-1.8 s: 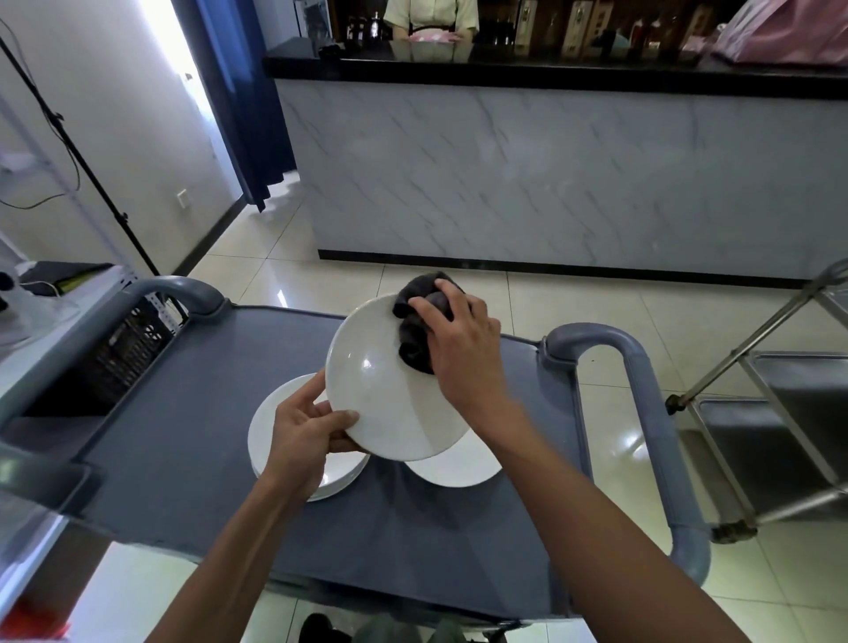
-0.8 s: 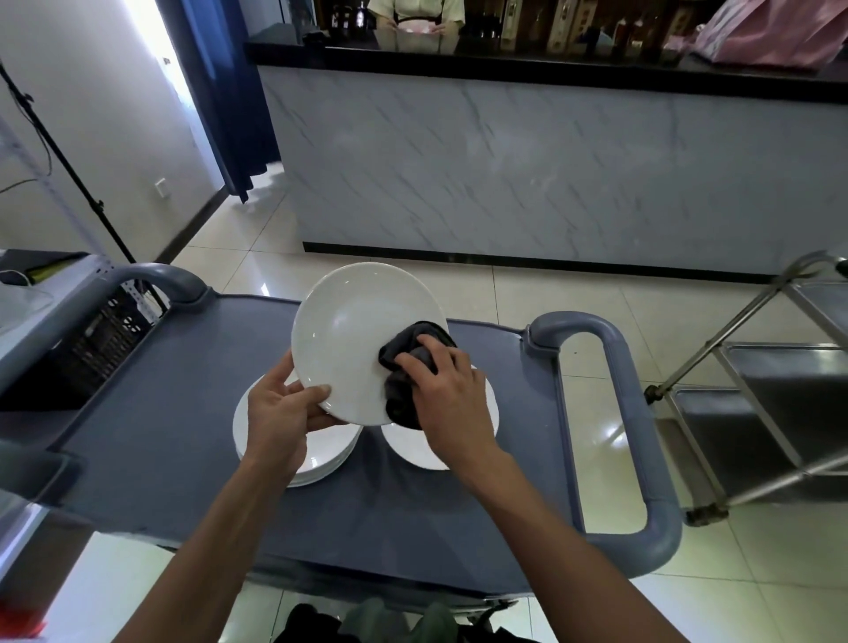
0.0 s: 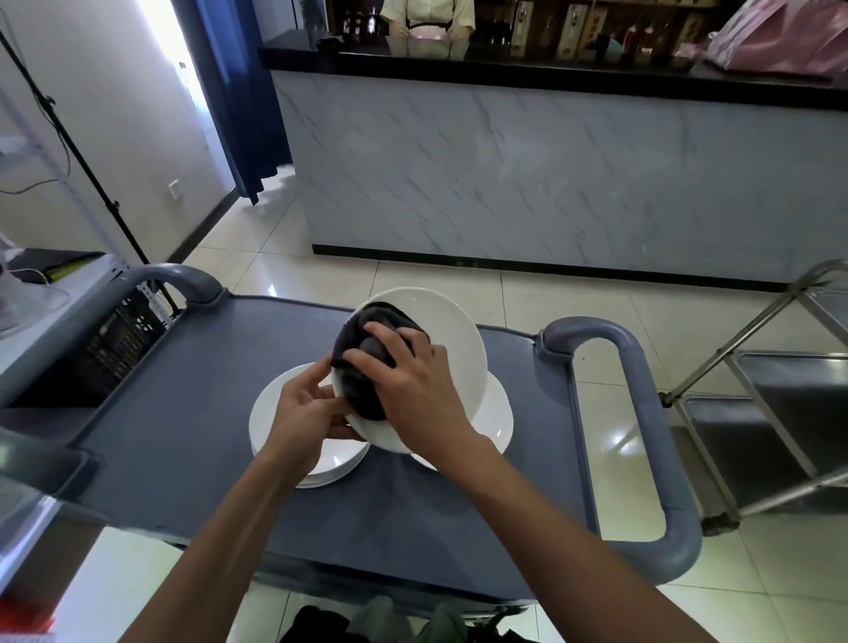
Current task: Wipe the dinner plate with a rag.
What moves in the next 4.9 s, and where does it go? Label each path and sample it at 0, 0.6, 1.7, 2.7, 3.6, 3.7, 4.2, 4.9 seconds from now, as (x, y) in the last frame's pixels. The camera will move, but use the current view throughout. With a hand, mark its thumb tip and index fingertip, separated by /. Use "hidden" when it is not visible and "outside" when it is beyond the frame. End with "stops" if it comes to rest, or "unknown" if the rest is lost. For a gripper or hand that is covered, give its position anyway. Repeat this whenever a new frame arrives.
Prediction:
dark gray and yellow rag: (371, 354) (401, 338) (332, 325) (322, 343) (312, 382) (317, 387) (306, 369) (273, 353)
white dinner plate: (411, 370) (351, 336) (291, 311) (294, 322) (281, 348) (289, 348) (284, 330) (285, 345)
left hand: (353, 409)/(360, 356) (306, 382)/(302, 332) (252, 356)/(251, 308) (238, 304)/(283, 339) (257, 340)/(265, 344) (254, 335)/(273, 337) (237, 323)/(251, 310) (243, 336)/(257, 330)
right hand: (362, 387)/(352, 356) (401, 344)/(398, 319) (328, 327)/(355, 271) (325, 353)/(344, 298) (327, 375)/(304, 336) (326, 380)/(309, 340) (319, 372)/(322, 310) (256, 376)/(279, 317)

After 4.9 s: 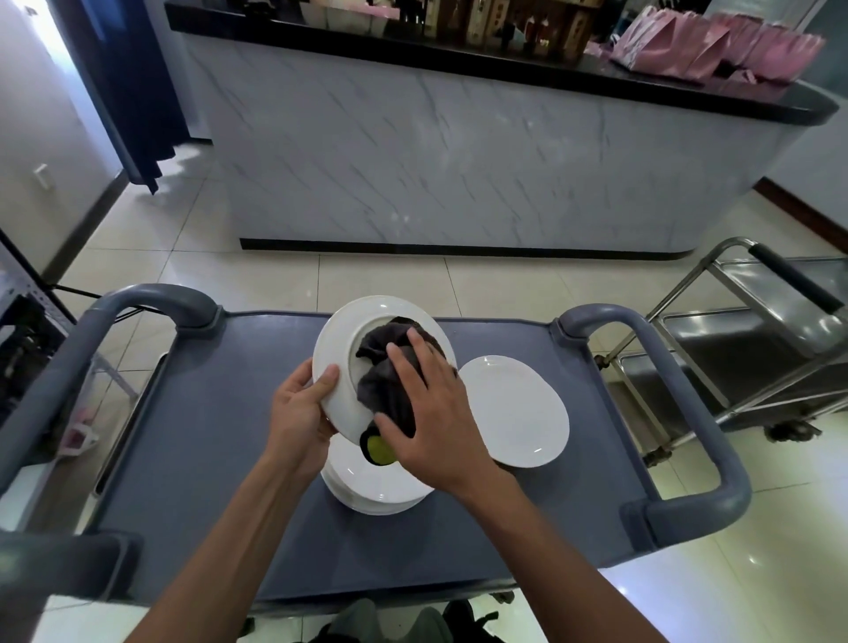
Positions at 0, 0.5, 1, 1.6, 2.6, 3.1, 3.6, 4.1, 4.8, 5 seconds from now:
dark gray and yellow rag: (392, 384) (391, 375) (399, 340) (417, 359) (383, 360) (403, 338) (414, 358) (380, 387) (443, 380) (474, 379)
white dinner plate: (384, 371) (402, 392) (392, 391) (373, 375) (395, 377) (378, 361) (377, 362) (385, 360) (366, 365) (383, 384)
left hand: (337, 368)/(346, 359) (361, 375)/(371, 357) (344, 381)/(355, 361) (320, 376)/(331, 357) (343, 364)/(356, 346) (325, 356)/(338, 339) (324, 364)/(334, 347) (333, 359)/(344, 349) (306, 362)/(318, 347) (326, 369)/(339, 354)
right hand: (377, 411)/(391, 344) (394, 373)/(397, 323) (403, 342)/(404, 299) (425, 360)/(438, 321) (371, 378)/(376, 323) (403, 343)/(410, 296) (413, 360)/(427, 319) (371, 407)/(372, 357) (452, 386)/(454, 341) (482, 374)/(484, 333)

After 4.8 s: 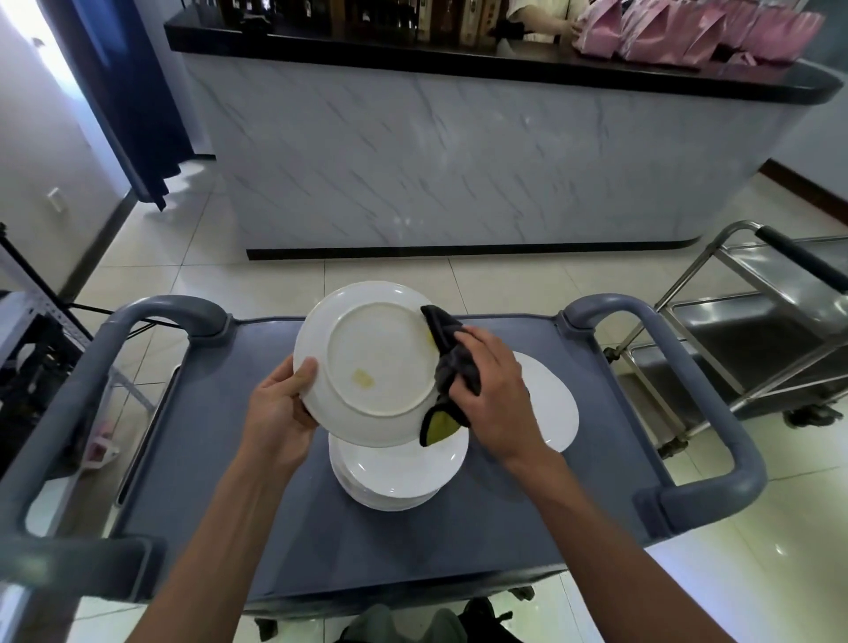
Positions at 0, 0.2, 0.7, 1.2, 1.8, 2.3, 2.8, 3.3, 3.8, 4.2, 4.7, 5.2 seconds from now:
dark gray and yellow rag: (449, 374) (479, 371) (545, 380) (632, 406) (623, 414) (613, 423) (597, 425) (507, 412) (368, 412) (398, 436) (397, 438) (389, 439)
white dinner plate: (374, 363) (391, 381) (453, 351) (532, 356) (512, 388) (511, 401) stops
left hand: (315, 362)/(325, 347) (333, 367)/(345, 353) (426, 333)/(434, 324) (534, 364)/(538, 356) (531, 429)/(541, 418) (531, 463)/(542, 444) (541, 454)/(544, 444) (411, 439)/(417, 420) (343, 459)/(333, 452) (351, 455)/(338, 451) (347, 455)/(342, 451) (347, 450)/(361, 428)
right hand: (458, 379)/(458, 335) (487, 366)/(487, 326) (553, 381)/(557, 341) (640, 404)/(642, 368) (631, 411)/(628, 378) (619, 423)/(613, 390) (599, 426)/(593, 392) (514, 415)/(502, 376) (382, 413)/(371, 369) (413, 441)/(404, 399) (395, 470)/(397, 413) (381, 484)/(384, 418)

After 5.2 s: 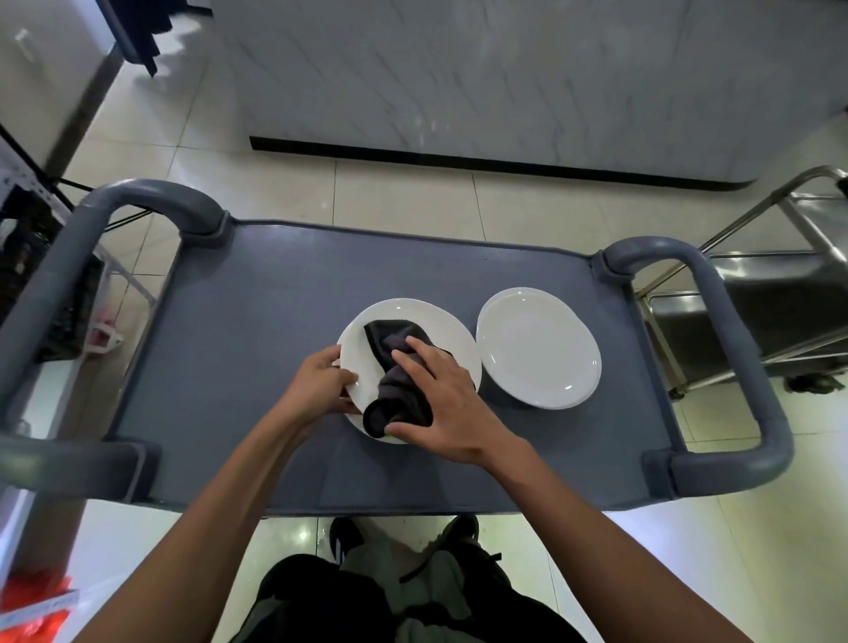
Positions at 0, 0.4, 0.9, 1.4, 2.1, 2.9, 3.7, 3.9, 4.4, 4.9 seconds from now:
dark gray and yellow rag: (400, 375) (399, 358) (407, 361) (398, 315) (414, 342) (434, 305) (456, 297) (450, 312) (427, 336) (421, 293)
white dinner plate: (409, 369) (407, 359) (403, 357) (403, 369) (395, 324) (429, 356) (406, 321) (398, 302) (395, 314) (420, 355)
left hand: (353, 380)/(370, 358) (352, 379)/(361, 354) (347, 383)/(360, 340) (349, 391)/(359, 349) (351, 366)/(349, 326) (381, 381)/(388, 336) (360, 365)/(363, 320) (357, 350)/(356, 304) (347, 357)/(350, 311) (368, 376)/(381, 327)
right hand: (388, 421)/(396, 352) (392, 392)/(398, 342) (395, 393)/(400, 347) (386, 328)/(388, 290) (400, 379)/(397, 336) (431, 319)/(430, 275) (455, 307)/(461, 267) (441, 340)/(443, 295) (423, 367)/(420, 322) (417, 306)/(422, 259)

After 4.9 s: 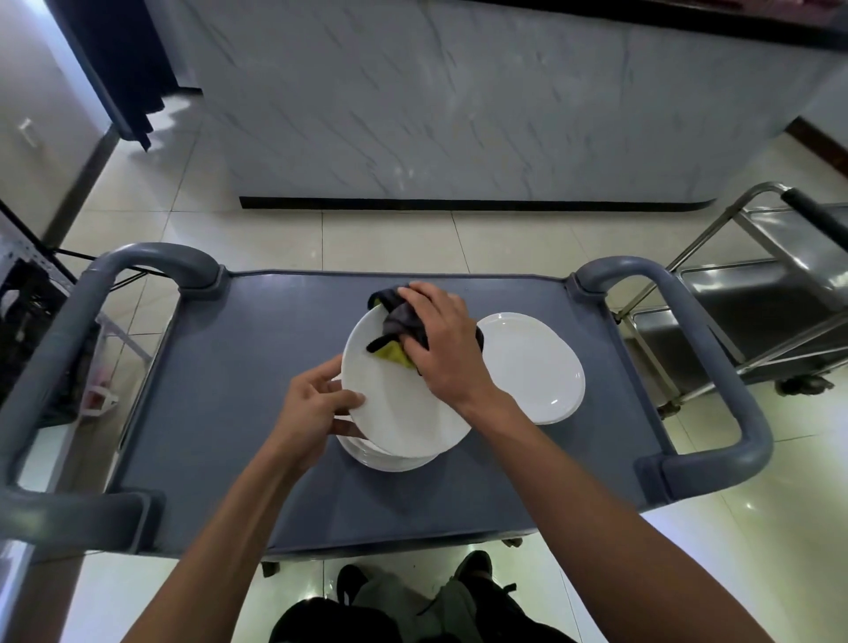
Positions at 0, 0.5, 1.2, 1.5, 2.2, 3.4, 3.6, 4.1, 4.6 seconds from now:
dark gray and yellow rag: (407, 322) (397, 327) (449, 314) (466, 306) (485, 304) (532, 359) (516, 361) (494, 369) (507, 370)
white dinner plate: (411, 379) (404, 379) (437, 358) (446, 347) (454, 332) (438, 361) (466, 378) (488, 392) (499, 394)
left hand: (363, 402)/(372, 356) (357, 400)/(367, 353) (390, 385)/(393, 339) (395, 370)/(403, 330) (370, 357)/(398, 385) (407, 378)/(401, 357) (435, 388)/(428, 363) (457, 403)/(449, 381) (466, 400)/(459, 378)
right hand: (404, 334)/(405, 291) (394, 344)/(393, 300) (442, 332)/(450, 264) (460, 322)/(466, 262) (483, 315)/(502, 261) (541, 368)/(535, 323) (526, 374)/(516, 316) (499, 382)/(494, 324) (514, 402)/(504, 353)

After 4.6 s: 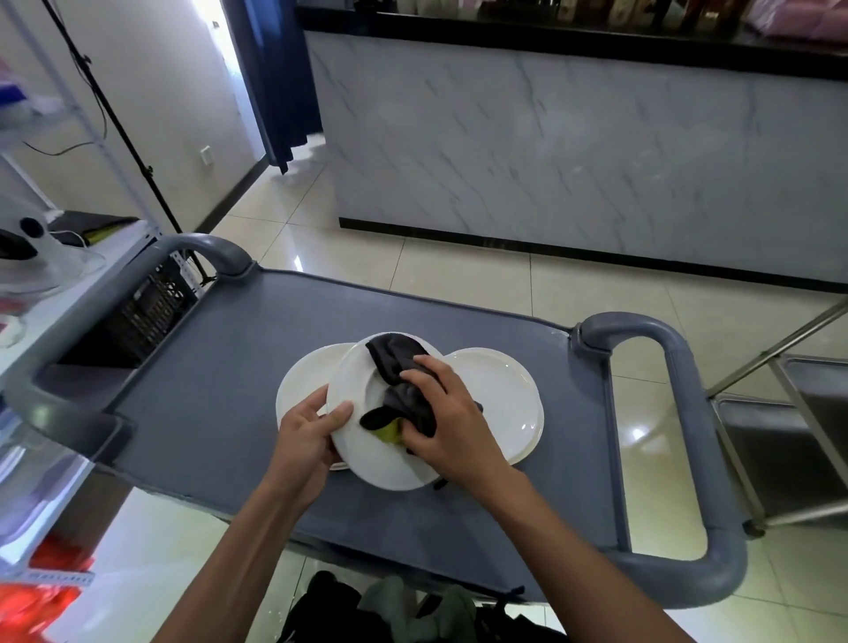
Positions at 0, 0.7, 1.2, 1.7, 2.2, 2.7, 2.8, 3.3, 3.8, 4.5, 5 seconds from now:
dark gray and yellow rag: (404, 388) (384, 366) (412, 356) (398, 363) (382, 374) (412, 346) (398, 343) (419, 351) (500, 368) (566, 412) (547, 426)
white dinner plate: (395, 411) (388, 414) (371, 382) (353, 355) (350, 340) (383, 366) (392, 374) (384, 382) (426, 359) (481, 381) (481, 400)
left hand: (353, 405)/(360, 385) (343, 400)/(353, 379) (317, 377)/(326, 363) (302, 366)/(309, 353) (295, 352)/(302, 339) (335, 361)/(340, 347) (349, 364)/(353, 351) (341, 373)/(345, 353) (403, 354)/(414, 339) (464, 405)/(489, 401) (478, 454)/(490, 444)
right hand: (403, 421)/(405, 371) (395, 385)/(382, 338) (413, 375)/(414, 331) (401, 390)/(401, 344) (386, 410)/(377, 365) (420, 368)/(417, 321) (404, 364)/(403, 316) (431, 367)/(427, 321) (508, 382)/(510, 337) (572, 425)/(583, 381) (559, 437)/(561, 396)

